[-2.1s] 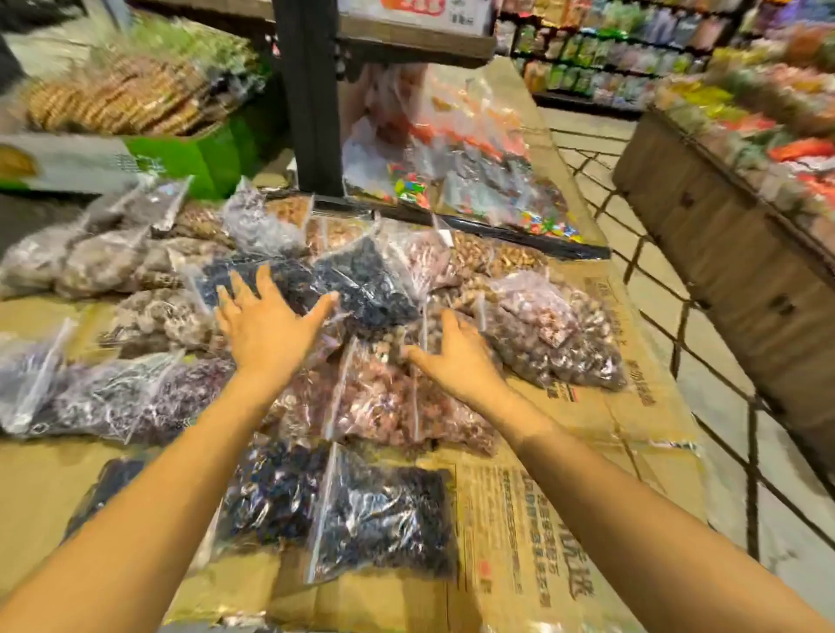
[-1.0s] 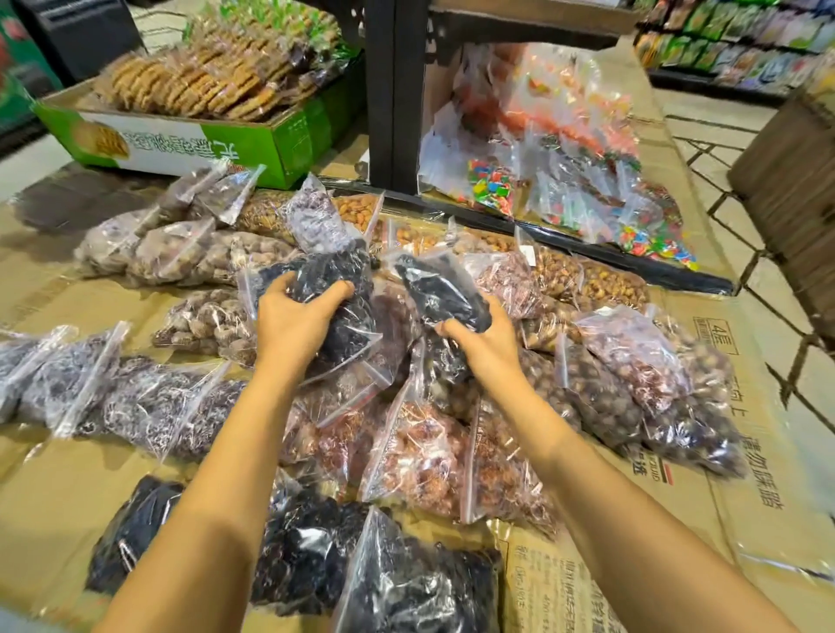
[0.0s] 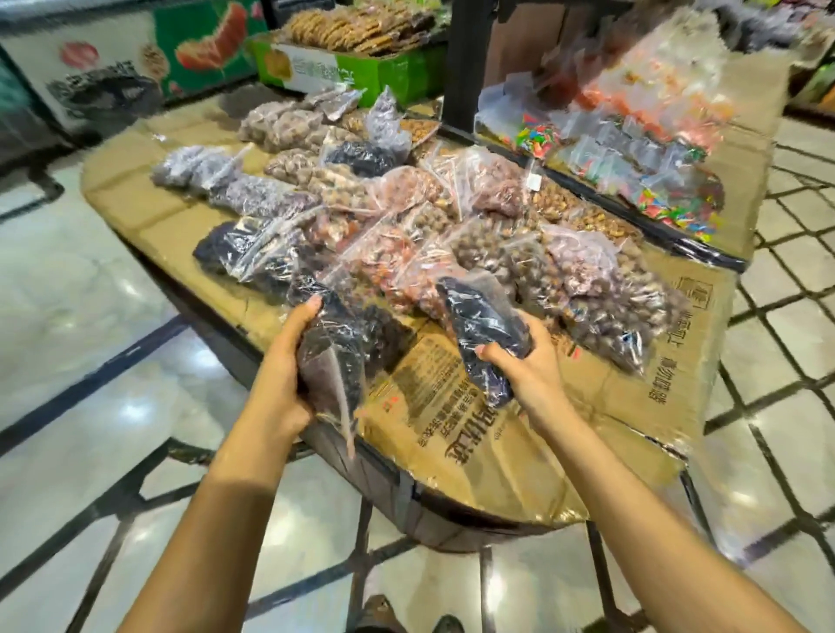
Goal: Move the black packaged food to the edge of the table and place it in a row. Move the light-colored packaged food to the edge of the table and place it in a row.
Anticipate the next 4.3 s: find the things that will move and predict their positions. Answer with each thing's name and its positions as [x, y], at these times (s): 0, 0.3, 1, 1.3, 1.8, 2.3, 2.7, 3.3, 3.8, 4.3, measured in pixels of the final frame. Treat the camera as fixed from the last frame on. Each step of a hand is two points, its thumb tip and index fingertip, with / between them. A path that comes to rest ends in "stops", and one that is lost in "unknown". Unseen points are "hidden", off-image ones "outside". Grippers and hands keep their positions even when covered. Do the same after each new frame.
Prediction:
clear bag of black dried fruit: [333, 359] [262, 408] [237, 426] [179, 369] [152, 295] [205, 228] [221, 244] [207, 240] stops
clear bag of black dried fruit: [483, 329] [389, 343] [404, 358] stops
clear bag of pink dried fruit: [485, 183] [485, 183] [485, 183] [485, 183] [485, 183] [485, 183] [485, 183] [485, 183] [485, 183] [469, 179]
left hand: [319, 303]/[340, 320] [258, 358]/[281, 376] [190, 385]/[228, 396] [110, 374]/[64, 346] [101, 315]/[114, 245] [172, 231]/[184, 189] [174, 245]/[214, 198] [232, 160]/[267, 128] [334, 192]/[371, 178] [328, 201]/[365, 181]
right hand: [469, 350]/[496, 315] [389, 380]/[421, 320] [202, 436]/[228, 387] [164, 354]/[182, 332] [131, 239]/[176, 234] [235, 214]/[292, 218] [260, 216]/[280, 219] [305, 201]/[336, 203] [453, 211]/[488, 187] [459, 189]/[499, 164]

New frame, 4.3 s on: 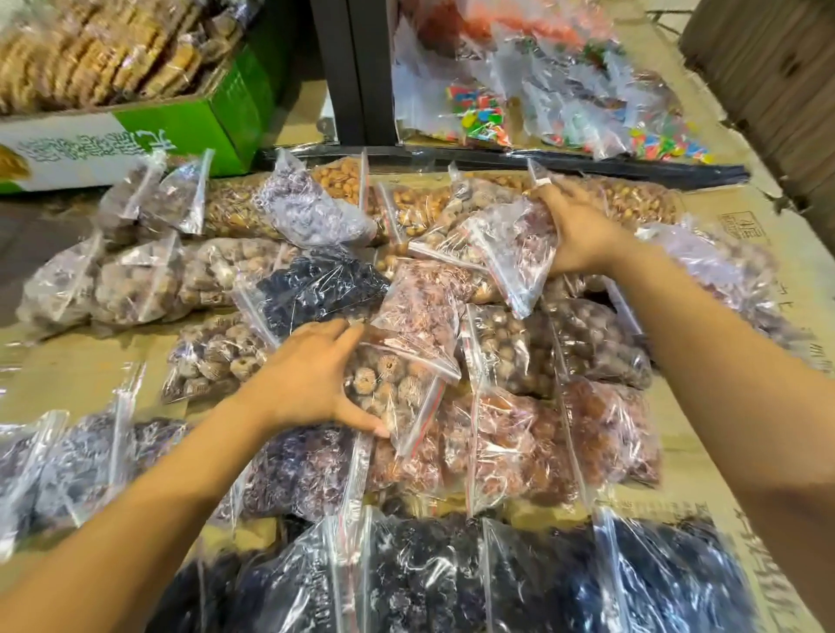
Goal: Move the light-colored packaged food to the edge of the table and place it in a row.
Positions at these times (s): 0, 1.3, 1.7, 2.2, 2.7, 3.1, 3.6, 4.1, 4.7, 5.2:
clear bag of round beige dried fruit: [389, 389] [563, 413] [630, 501] outside outside outside outside outside [154, 367] [114, 376]
clear bag of pink dried fruit: [515, 248] [742, 410] [656, 430] [686, 437] stops
left hand: [388, 436]/[370, 332] [568, 468]/[534, 368] [642, 569]/[569, 481] outside outside outside outside outside [130, 380]/[153, 326] [90, 357]/[121, 299]
right hand: [519, 272]/[533, 202] [751, 412]/[733, 389] [674, 462]/[660, 395] [484, 544]/[464, 439] [30, 626]/[114, 502] outside/[91, 386] [4, 392]/[88, 354] [15, 443]/[105, 440] [68, 452]/[170, 444] [62, 482]/[164, 463]

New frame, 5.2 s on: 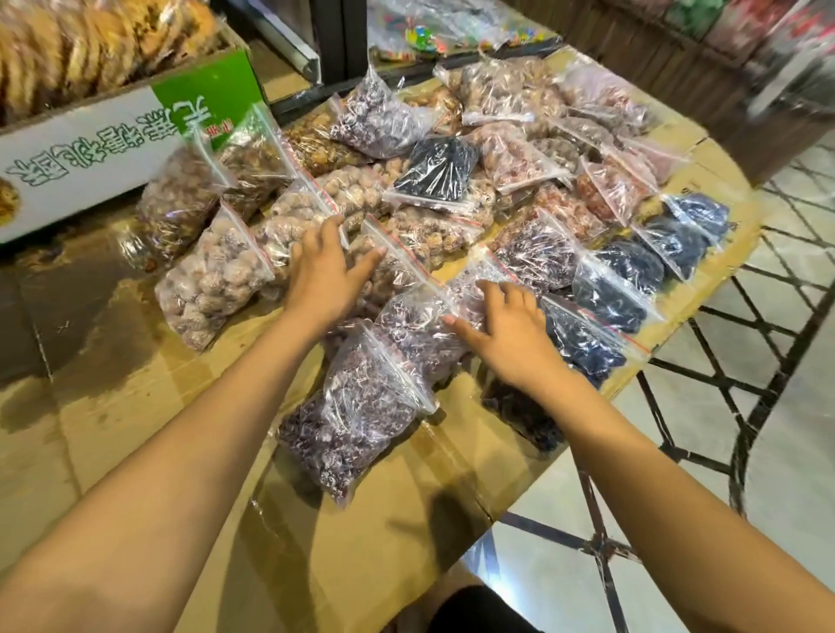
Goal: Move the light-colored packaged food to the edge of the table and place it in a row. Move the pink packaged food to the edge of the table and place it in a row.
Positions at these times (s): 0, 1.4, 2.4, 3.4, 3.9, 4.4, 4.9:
clear bag of pink dried fruit: [511, 157] hidden [505, 138] [704, 115] [758, 173] [747, 141] [701, 122]
pale pink dried fruit bag with white label: [598, 89] [598, 89] [589, 84] [623, 97] [644, 160] [686, 131] [671, 140]
left hand: [382, 245]/[341, 216] [578, 103]/[530, 93] [536, 143]/[491, 148] [719, 98]/[708, 136] [766, 153]/[772, 188] [746, 122]/[759, 151] [754, 126]/[730, 149]
right hand: [447, 317]/[478, 286] [648, 121]/[650, 101] [604, 102]/[596, 79] [653, 101]/[627, 84] [698, 167]/[645, 135] [743, 98]/[695, 118] [726, 101]/[680, 122]

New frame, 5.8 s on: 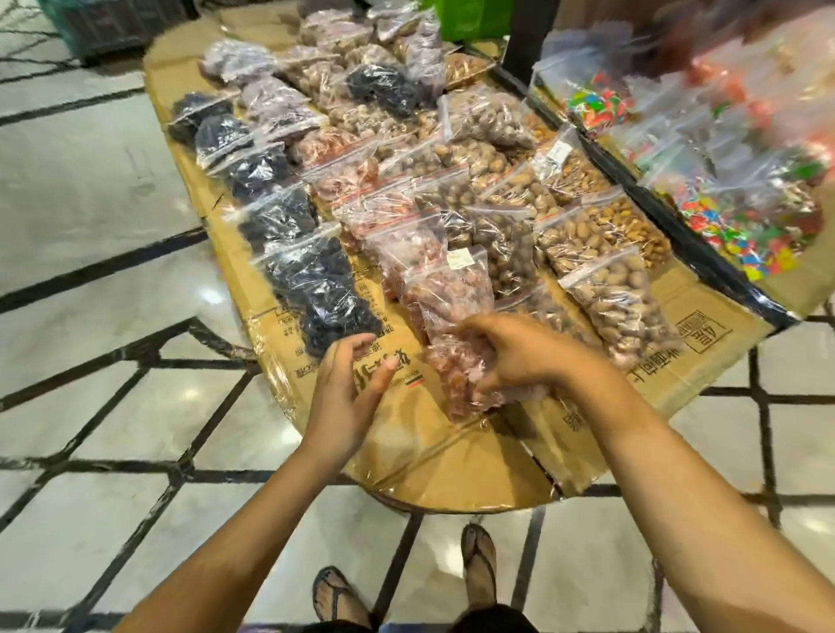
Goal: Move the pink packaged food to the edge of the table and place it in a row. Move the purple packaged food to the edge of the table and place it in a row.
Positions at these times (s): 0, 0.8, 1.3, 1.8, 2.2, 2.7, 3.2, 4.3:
clear bag of pink dried fruit: [476, 376] [515, 333] [489, 359] [509, 355] stops
left hand: [395, 359]/[378, 337] [479, 368]/[467, 360] [405, 373]/[394, 371] [229, 381]/[227, 376] [119, 343]/[95, 323] [82, 181]/[60, 163] [83, 63]/[83, 52] [265, 20]/[298, 14]
right hand: [472, 396]/[451, 332] [539, 334]/[536, 329] [483, 378]/[488, 355] [387, 286]/[467, 242] [202, 303]/[250, 264] [124, 155]/[162, 130] [146, 64]/[182, 64] [254, 51]/[269, 69]

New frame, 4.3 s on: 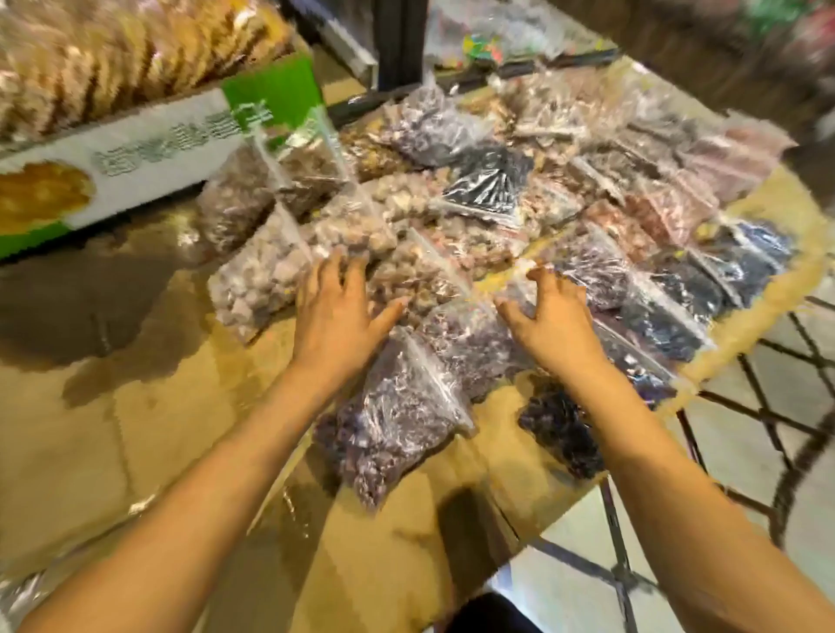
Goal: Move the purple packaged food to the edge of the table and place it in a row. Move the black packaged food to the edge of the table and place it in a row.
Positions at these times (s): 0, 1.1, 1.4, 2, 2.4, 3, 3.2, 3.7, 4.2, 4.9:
clear bag of purple dried fruit: [434, 127] [442, 127] [442, 120] [302, 157] [105, 267] [207, 393] [266, 427] [335, 443] [323, 445] [323, 445]
clear bag of round beige dried fruit: [555, 104] [541, 100] [541, 97] [510, 106] [336, 327] stops
left hand: [404, 289]/[360, 249] [448, 130]/[418, 111] [451, 117]/[419, 106] [255, 119]/[239, 133] [16, 253]/[72, 246] [143, 396]/[193, 368] [224, 440]/[253, 409] [316, 462]/[305, 406] [530, 390]/[462, 325] [561, 193]/[497, 154]
right hand: [506, 297]/[536, 276] [544, 103]/[569, 122] [542, 100]/[555, 117] [526, 83]/[523, 80] [359, 291]/[360, 291] [251, 357]/[285, 328] [261, 427]/[283, 387] [312, 455]/[351, 370] [617, 395]/[643, 350] [639, 218]/[649, 192]

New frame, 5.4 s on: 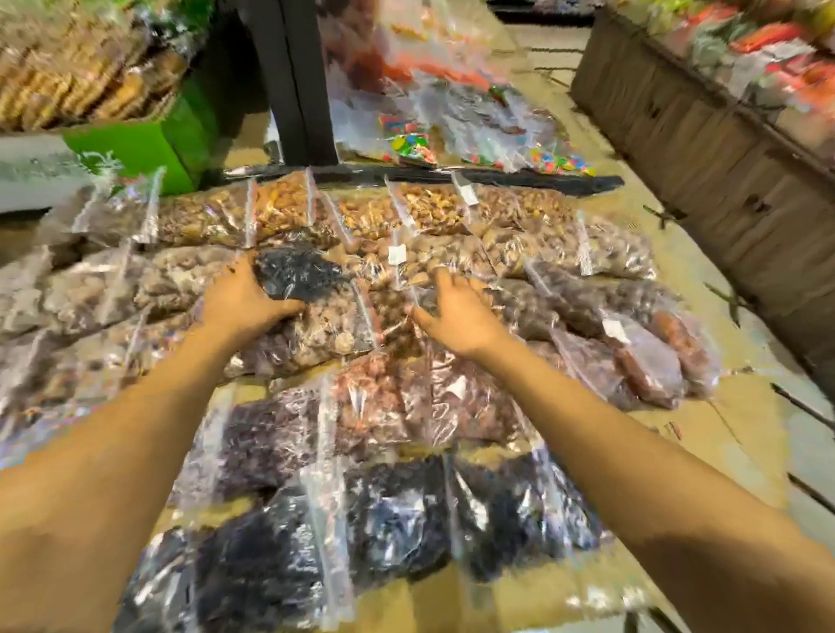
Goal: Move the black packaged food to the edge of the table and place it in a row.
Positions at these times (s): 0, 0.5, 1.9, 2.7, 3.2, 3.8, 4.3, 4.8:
clear bag of black dried fruit: [157, 587] [157, 587] [157, 587] [157, 587] [157, 587] [157, 587] [157, 587] [190, 574]
clear bag of black dried fruit: [300, 275] [378, 325] [654, 469] [731, 510] [731, 510] [731, 510] hidden hidden
left hand: [307, 303]/[249, 264] [395, 377]/[370, 281] [659, 592]/[561, 532] outside outside outside outside outside/[129, 543]
right hand: [408, 311]/[432, 276] [400, 386]/[360, 250] [695, 538]/[675, 433] [748, 566]/[728, 468] outside/[681, 614] outside/[538, 598] outside/[219, 520] outside/[172, 518]

